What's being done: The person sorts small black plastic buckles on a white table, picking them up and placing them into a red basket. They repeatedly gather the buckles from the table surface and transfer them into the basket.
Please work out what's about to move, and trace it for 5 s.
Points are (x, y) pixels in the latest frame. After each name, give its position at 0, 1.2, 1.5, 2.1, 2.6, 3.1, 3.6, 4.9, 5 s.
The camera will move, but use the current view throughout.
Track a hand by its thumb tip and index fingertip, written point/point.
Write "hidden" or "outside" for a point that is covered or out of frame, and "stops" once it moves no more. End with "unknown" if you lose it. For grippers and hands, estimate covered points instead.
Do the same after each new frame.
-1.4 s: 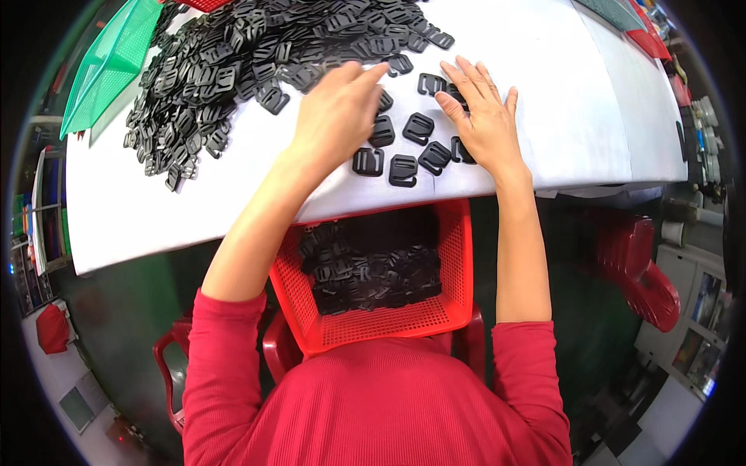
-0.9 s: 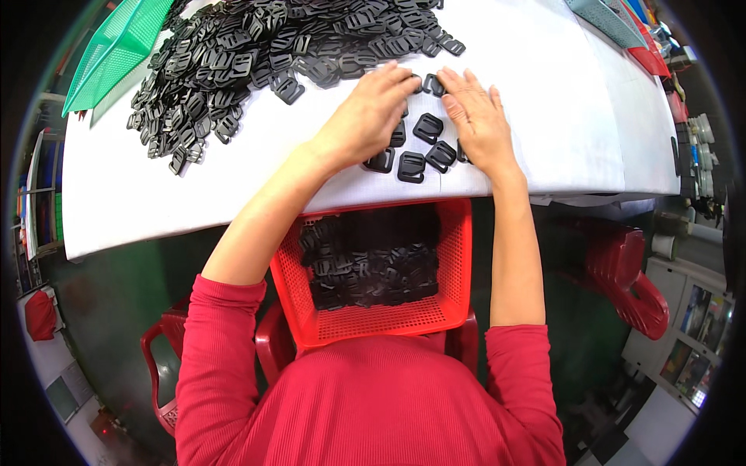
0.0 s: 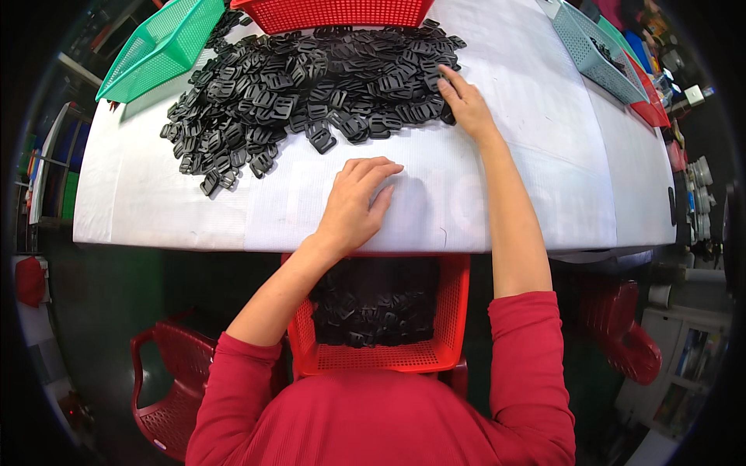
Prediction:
bunch of black plastic buckles: (436, 96) (450, 166) (454, 170) (449, 184) (453, 177) (454, 180) (456, 180) (423, 182) (422, 182)
black plastic buckle: hidden (412, 175) (391, 195) (394, 197) hidden hidden hidden hidden hidden
left hand: (385, 191)/(398, 168) (370, 202)/(367, 191) (362, 169)/(364, 150) (384, 181)/(391, 165) (422, 220)/(432, 197) (435, 183)/(442, 168) (441, 173)/(449, 152) (355, 155)/(364, 133) (360, 170)/(366, 143)
right hand: (436, 85)/(438, 71) (415, 189)/(417, 170) (397, 198)/(399, 182) (460, 161)/(460, 145) (450, 217)/(451, 199) (472, 183)/(475, 167) (476, 156)/(473, 139) (478, 162)/(495, 133) (470, 161)/(486, 130)

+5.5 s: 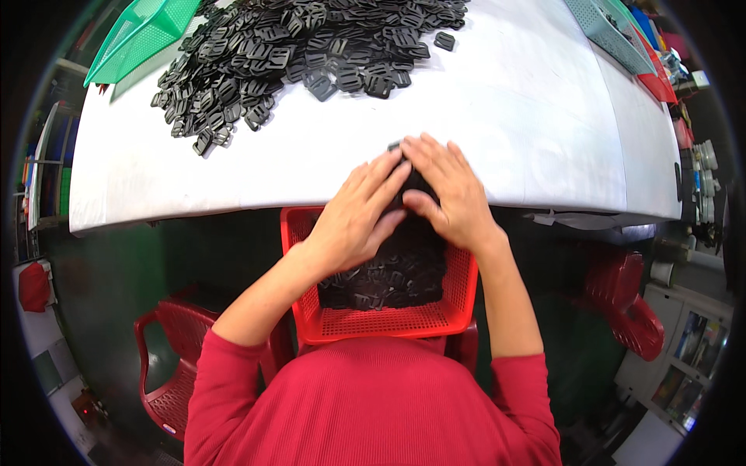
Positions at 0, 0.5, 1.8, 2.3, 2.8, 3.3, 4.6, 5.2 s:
bunch of black plastic buckles: hidden (418, 58) (462, 135) (478, 144) (487, 156) (470, 150) (460, 152) (414, 147)
black plastic buckle: hidden hidden hidden (482, 127) (494, 114) (490, 118) (490, 118) hidden
left hand: (394, 214)/(408, 165) (362, 111)/(343, 65) (366, 153)/(372, 132) (446, 136)/(450, 116) (459, 144)/(466, 127) (448, 177)/(457, 162) (434, 155)/(443, 139) (395, 151)/(380, 100)
right hand: (401, 200)/(408, 147) (439, 56)/(445, 40) (437, 150)/(438, 134) (482, 120)/(481, 108) (497, 121)/(495, 108) (514, 160)/(517, 139) (497, 136)/(506, 116) (413, 132)/(427, 95)

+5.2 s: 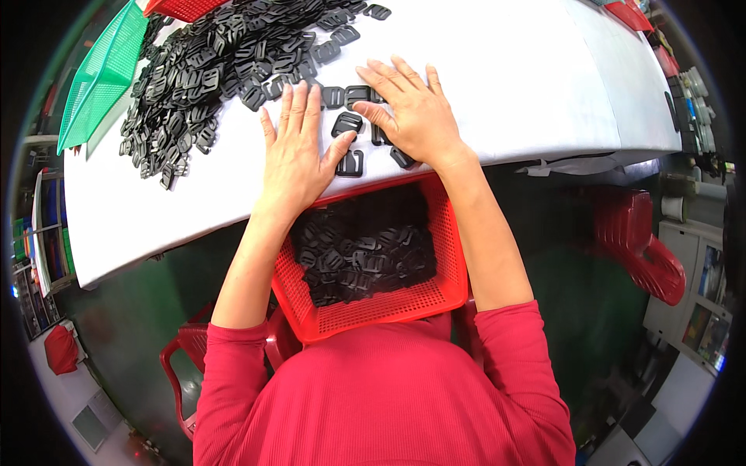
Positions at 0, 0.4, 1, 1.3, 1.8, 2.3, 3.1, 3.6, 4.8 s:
bunch of black plastic buckles: (364, 126) (351, 124) (320, 189) hidden hidden hidden hidden hidden hidden
bunch of black plastic buckles: hidden hidden hidden hidden hidden outside (378, 74) (336, 123) (352, 130)
left hand: (344, 136)/(315, 89) (314, 105)/(317, 88) (308, 191)/(317, 159) (269, 182)/(281, 159) (358, 151)/(362, 106) (387, 166)/(388, 122) (370, 143)/(365, 112) (320, 154)/(318, 130) (339, 118)/(334, 112)
right hand: (355, 112)/(364, 70) (366, 99)/(365, 74) (326, 206)/(330, 163) (318, 253)/(321, 231) (415, 91)/(421, 71) outside (350, 40)/(352, 31) (364, 119)/(359, 99) (354, 120)/(358, 104)

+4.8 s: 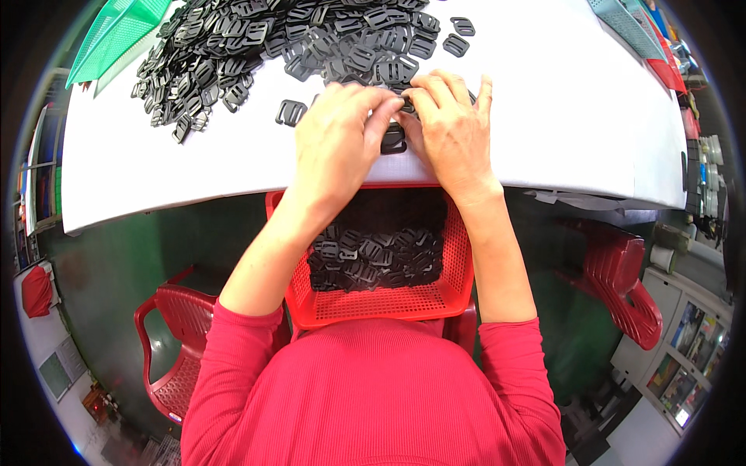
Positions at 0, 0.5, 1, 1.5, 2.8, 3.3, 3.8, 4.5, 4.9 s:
bunch of black plastic buckles: (396, 122) (415, 129) (412, 132) (423, 133) (429, 157) (418, 150) hidden hidden hidden
bunch of black plastic buckles: hidden hidden hidden hidden hidden hidden hidden (367, 90) (364, 113)
black plastic buckle: hidden hidden hidden hidden hidden (401, 128) (397, 132) (379, 162) (379, 162)
left hand: (392, 109)/(386, 100) (412, 137)/(407, 128) (398, 88)/(395, 65) (415, 105)/(423, 87) (336, 118)/(337, 94) (385, 115)/(390, 86) (387, 167)/(389, 140) (357, 120)/(358, 86) (311, 130)/(306, 98)
right hand: (400, 112)/(409, 98) (450, 92)/(449, 86) (419, 78)/(414, 60) (440, 89)/(439, 70) (378, 224)/(380, 199) (413, 172)/(416, 151) (401, 126)/(405, 104) (388, 88)/(386, 66) (411, 92)/(411, 73)

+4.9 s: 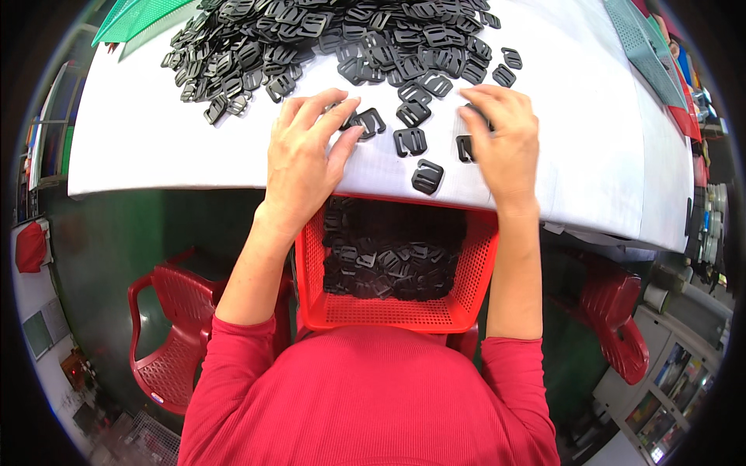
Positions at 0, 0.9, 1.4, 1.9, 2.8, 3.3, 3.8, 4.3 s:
bunch of black plastic buckles: (414, 128) (403, 139) (412, 145) (433, 140) hidden hidden hidden hidden
bunch of black plastic buckles: hidden hidden hidden hidden (407, 62) (435, 117) (436, 132) (431, 137)
left hand: (356, 134)/(358, 102) (326, 113)/(333, 98) (344, 161)/(362, 143) (376, 130)/(377, 113) (362, 105)/(365, 70) (414, 121)/(433, 94) (407, 161)/(419, 132) (400, 144)/(402, 125)
right hand: (458, 114)/(461, 96) (410, 104)/(411, 88) (439, 98)/(441, 80) (485, 104)/(485, 91) (447, 169)/(445, 139) (444, 131)/(455, 93) (440, 138)/(441, 114) (439, 136)/(438, 114)

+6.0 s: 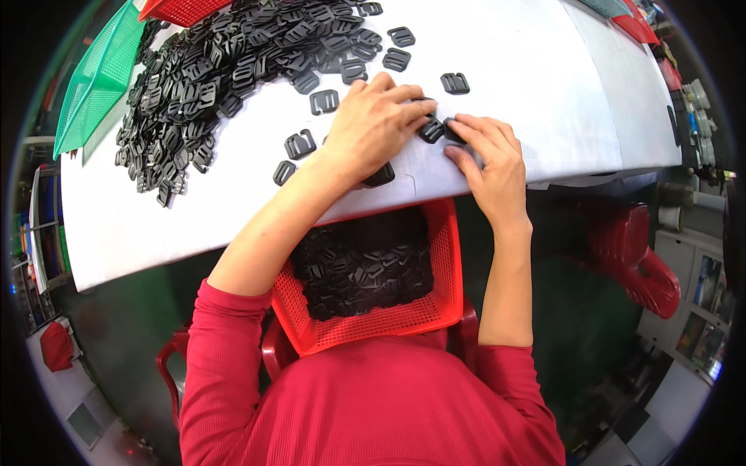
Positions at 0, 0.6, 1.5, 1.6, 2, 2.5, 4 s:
bunch of black plastic buckles: (408, 134) (378, 129) (350, 185) (354, 231) hidden hidden hidden
bunch of black plastic buckles: hidden hidden hidden hidden (351, 45) (330, 100) (404, 116)
left hand: (420, 120)/(430, 104) (362, 90)/(365, 66) (348, 208)/(347, 153) (342, 248)/(347, 197) (316, 117)/(292, 77) (326, 146)/(311, 104) (306, 127)/(303, 108)
right hand: (451, 147)/(456, 122) (396, 56)/(394, 31) (355, 195)/(355, 146) (360, 241)/(356, 191) (373, 29)/(381, 5) (340, 129)/(332, 99) (345, 131)/(343, 116)

